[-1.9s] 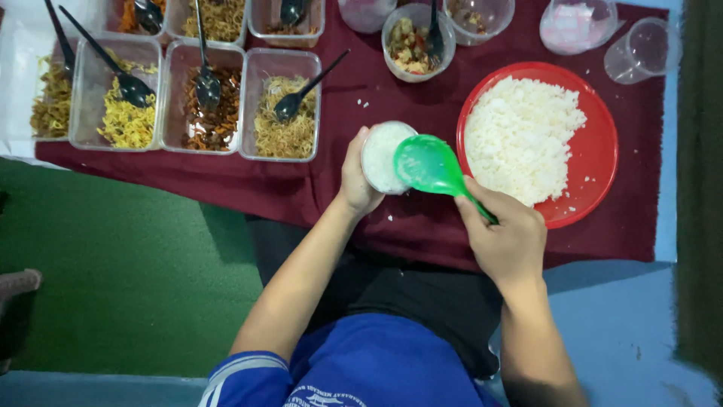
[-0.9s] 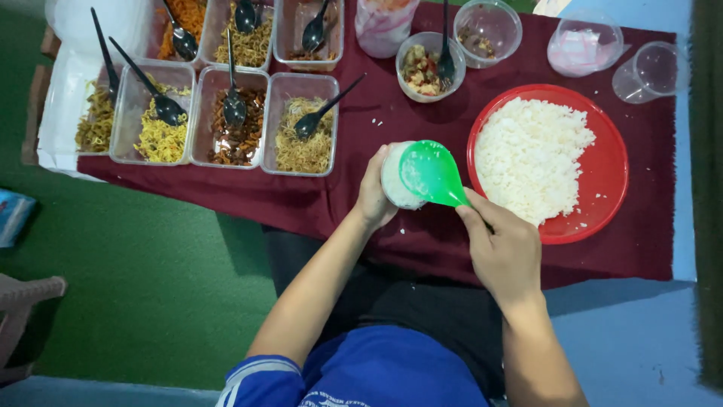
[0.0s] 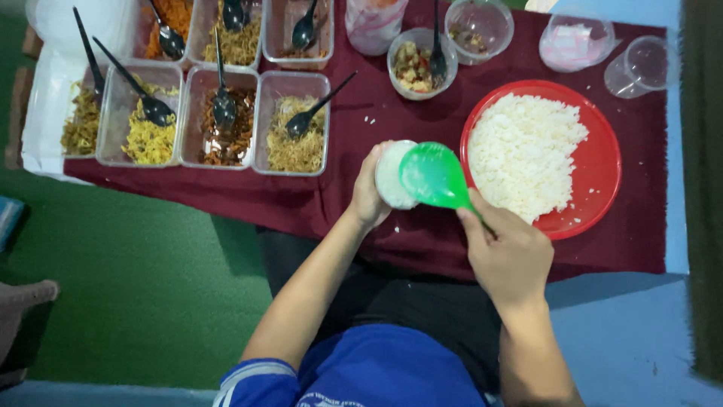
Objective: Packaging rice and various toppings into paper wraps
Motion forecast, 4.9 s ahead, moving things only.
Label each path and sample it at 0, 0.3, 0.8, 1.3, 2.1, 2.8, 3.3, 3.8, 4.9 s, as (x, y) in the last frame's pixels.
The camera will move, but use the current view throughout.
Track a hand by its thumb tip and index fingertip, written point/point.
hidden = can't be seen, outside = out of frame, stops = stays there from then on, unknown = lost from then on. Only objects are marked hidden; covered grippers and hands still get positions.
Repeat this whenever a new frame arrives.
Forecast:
small clear cup of rice: (400, 174) (398, 175) (395, 170) (394, 170) (396, 167) (393, 167) (407, 165) (415, 160) (533, 151)
green rice paddle: (444, 184) (437, 187) (424, 181) (425, 182) (420, 185) (429, 173) (535, 178) (643, 215) (643, 215)
red bowl of rice: (541, 159) (541, 159) (541, 159) (541, 159) (541, 159) (541, 159) (541, 159) (541, 159) (649, 189)
left hand: (376, 147)/(400, 143) (373, 148)/(400, 146) (367, 141)/(398, 149) (367, 142)/(395, 147) (366, 141)/(395, 147) (365, 139)/(397, 148) (371, 149)/(403, 138) (411, 204)/(408, 148) (527, 185)/(523, 126)
right hand: (462, 209)/(471, 193) (454, 214)/(463, 196) (443, 195)/(445, 181) (449, 201)/(451, 186) (443, 201)/(445, 185) (450, 191)/(456, 177) (555, 209)/(562, 198) (599, 193)/(634, 190) (697, 244)/(673, 258)

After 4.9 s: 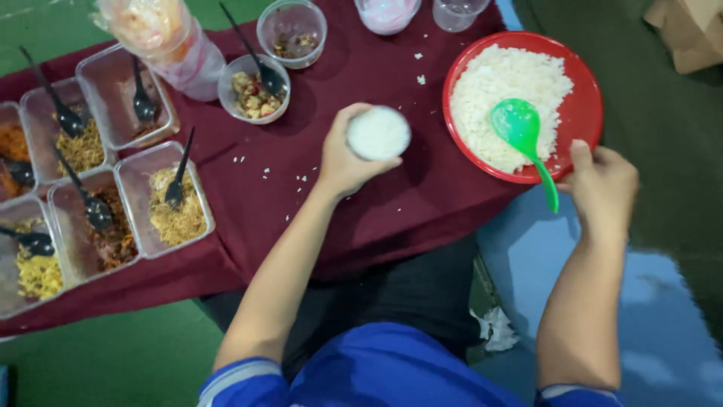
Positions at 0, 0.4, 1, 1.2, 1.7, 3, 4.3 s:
small clear cup of rice: (378, 133) (404, 118) (394, 122) stops
small clear plastic bag: hidden hidden hidden hidden hidden (242, 222) (241, 248)
left hand: (398, 161)/(368, 110) (418, 152)/(389, 103) (282, 243)/(278, 244) (263, 261)/(260, 257) (141, 89)/(135, 74) (225, 240)/(219, 229) (112, 274)/(96, 280)
right hand: (578, 142)/(568, 162) (518, 175)/(540, 154) (342, 223)/(337, 214) (327, 228)/(323, 219) (314, 209)/(304, 196) (256, 215)/(262, 204) (250, 223)/(242, 222)

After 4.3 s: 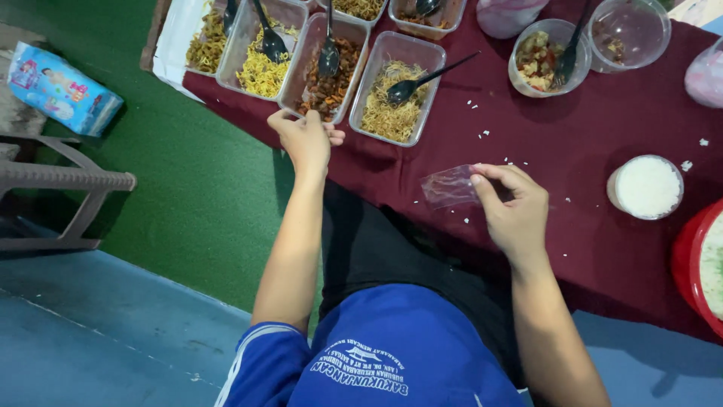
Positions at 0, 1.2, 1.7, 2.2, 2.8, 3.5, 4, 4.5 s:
small clear plastic bag: (450, 187) (561, 229) (517, 204) (509, 213) (499, 222) (510, 210) (521, 218) (513, 201)
clear rectangular tub of dark brown topping: (324, 68) (502, 176) (513, 173) stops
black plastic fork: (329, 52) (531, 178) (546, 178) stops
left hand: (315, 117)/(297, 111) (464, 163)/(465, 141) (513, 198)/(517, 195) (511, 217)/(511, 210) (503, 230)/(498, 232) (494, 221)/(504, 228) (522, 215)/(528, 212) (508, 217)/(509, 216)
right hand: (475, 175)/(473, 169) (589, 213)/(617, 195) (512, 220)/(528, 195) (509, 213)/(524, 203) (509, 217)/(508, 210) (513, 227)/(518, 221) (492, 227)/(534, 212) (515, 218)/(525, 209)

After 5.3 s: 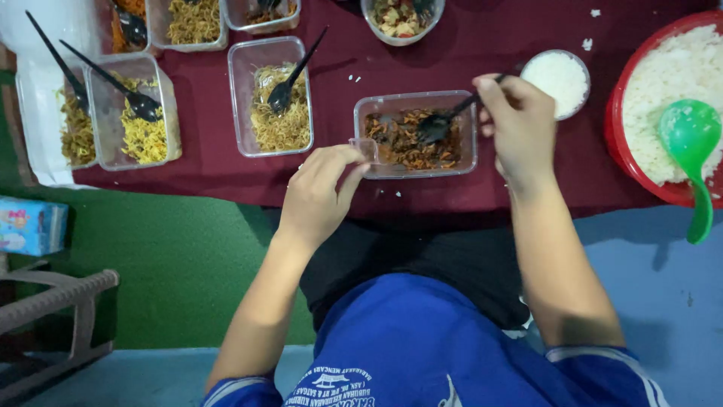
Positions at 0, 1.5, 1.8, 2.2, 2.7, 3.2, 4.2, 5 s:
small clear plastic bag: (364, 154) (374, 160) (374, 158) (389, 151) (394, 152) (397, 155) (408, 143) (373, 151)
black plastic fork: (443, 121) (449, 143) (455, 138) (467, 128) (431, 133) (427, 148) (432, 136) (446, 134)
left hand: (365, 167)/(361, 162) (373, 166)/(371, 162) (373, 163)/(370, 159) (391, 157)/(386, 153) (399, 155)/(391, 149) (399, 155)/(394, 150) (404, 138)/(406, 137) (371, 154)/(377, 153)
right hand: (484, 79)/(474, 85) (489, 135)/(485, 132) (504, 133)/(499, 128) (529, 119)/(518, 115) (461, 125)/(456, 123) (454, 140)/(453, 139) (454, 129)/(452, 126) (481, 126)/(479, 120)

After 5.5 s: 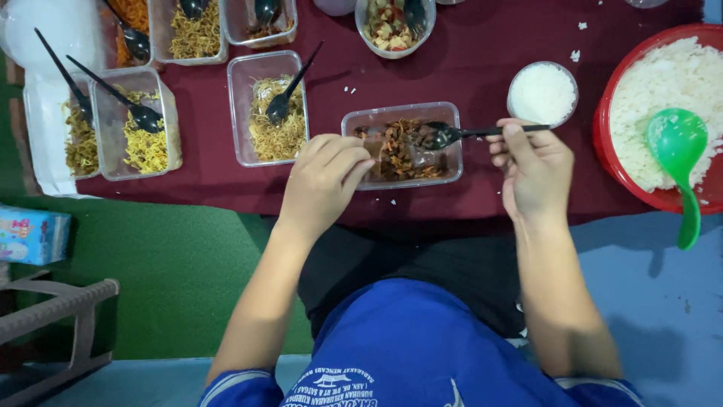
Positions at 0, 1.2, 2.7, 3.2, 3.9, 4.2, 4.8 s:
black plastic fork: (451, 135) (448, 159) (407, 145) (446, 144) (439, 155) (449, 147) (445, 137)
left hand: (371, 159)/(368, 157) (360, 166)/(359, 167) (386, 167)/(377, 158) (372, 162)/(365, 157) (368, 163)/(368, 161) (372, 165)/(370, 161) (377, 161)/(373, 159)
right hand: (509, 125)/(501, 121) (464, 153)/(460, 156) (432, 143)/(432, 140) (478, 128)/(476, 134) (485, 150)/(480, 144) (497, 146)/(494, 140) (505, 132)/(499, 129)

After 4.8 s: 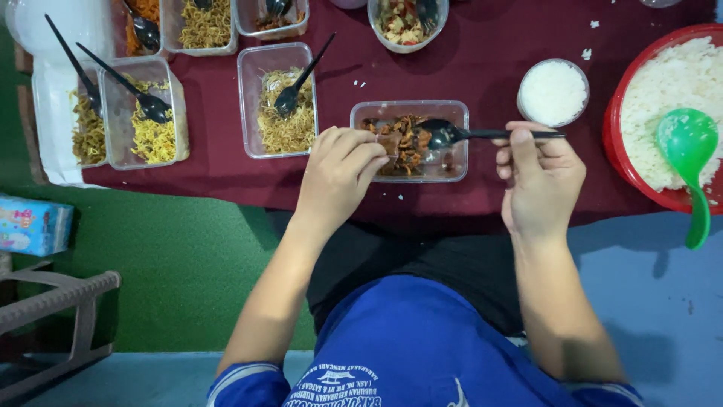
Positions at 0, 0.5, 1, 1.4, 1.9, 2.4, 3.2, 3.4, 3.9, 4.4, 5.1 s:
small clear plastic bag: (385, 146) (385, 153) (384, 155) (371, 150) (374, 145) (388, 149) (384, 155) (418, 181) (417, 195) (412, 204) (504, 176)
black plastic fork: (454, 133) (421, 148) (438, 136) (455, 151) (449, 148) (421, 148) (435, 155) stops
left hand: (386, 156)/(382, 153) (385, 159)/(379, 153) (385, 161)/(383, 157) (376, 157)/(370, 154) (378, 156)/(373, 151) (387, 159)/(380, 157) (396, 149)/(391, 147) (424, 175)/(425, 175) (411, 199)/(411, 188) (410, 207)/(410, 205) (375, 160)/(363, 144)
right hand: (516, 129)/(509, 126) (448, 158)/(451, 153) (479, 139)/(475, 140) (492, 136)/(489, 143) (497, 143)/(491, 138) (438, 162)/(444, 156) (457, 171)/(493, 138) (419, 183)/(423, 155) (429, 192)/(426, 191) (420, 202)/(419, 206) (540, 158)/(530, 160)

